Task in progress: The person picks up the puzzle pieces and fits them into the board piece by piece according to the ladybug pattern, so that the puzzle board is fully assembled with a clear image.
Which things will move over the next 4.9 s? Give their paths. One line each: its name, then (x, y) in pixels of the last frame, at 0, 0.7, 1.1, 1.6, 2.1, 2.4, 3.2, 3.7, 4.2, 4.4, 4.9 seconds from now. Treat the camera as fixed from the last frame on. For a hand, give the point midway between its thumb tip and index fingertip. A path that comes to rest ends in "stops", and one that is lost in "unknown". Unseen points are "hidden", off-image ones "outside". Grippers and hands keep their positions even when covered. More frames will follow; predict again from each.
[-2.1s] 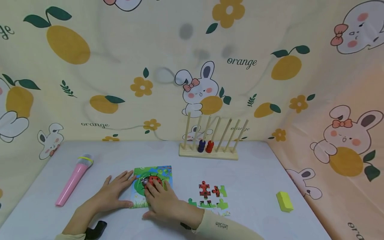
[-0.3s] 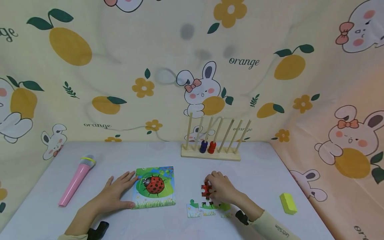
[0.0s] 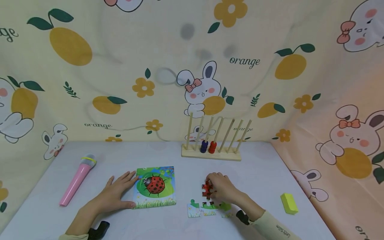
red ladybug body puzzle piece: (206, 190) (208, 189) (207, 189) (205, 183) (179, 179) (165, 177) (155, 184) stops
right hand: (211, 190) (211, 189) (211, 187) (204, 182) (180, 177) (166, 177) (159, 186) (156, 186) stops

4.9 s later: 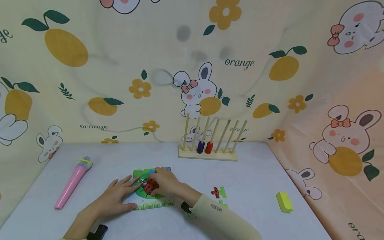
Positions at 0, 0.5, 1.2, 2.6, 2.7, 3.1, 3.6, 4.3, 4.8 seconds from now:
right hand: (152, 188) (152, 185) (150, 200) (156, 200) (156, 200) (160, 197) (205, 185) (221, 192) (221, 192)

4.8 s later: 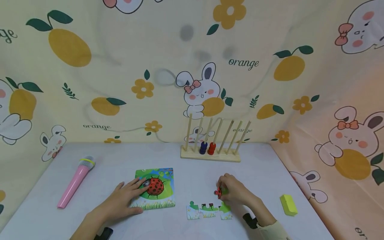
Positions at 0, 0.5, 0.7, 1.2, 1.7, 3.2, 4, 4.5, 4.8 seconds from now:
red and green puzzle piece: (221, 192) (219, 189) (208, 185) (175, 184) (164, 184) stops
right hand: (223, 193) (219, 190) (209, 185) (177, 184) (167, 184) (164, 187) stops

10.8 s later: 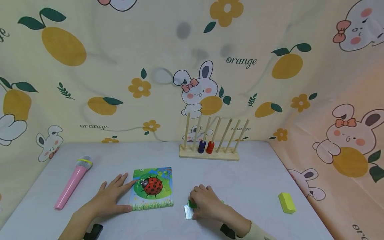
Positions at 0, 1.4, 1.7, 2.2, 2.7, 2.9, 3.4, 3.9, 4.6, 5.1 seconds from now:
green and white grass corner puzzle piece: (190, 209) (187, 212) (181, 209) (149, 196) (140, 196) stops
right hand: (196, 212) (188, 210) (183, 209) (153, 194) (143, 193) (142, 193) (144, 193) (146, 193) (144, 197) (144, 199)

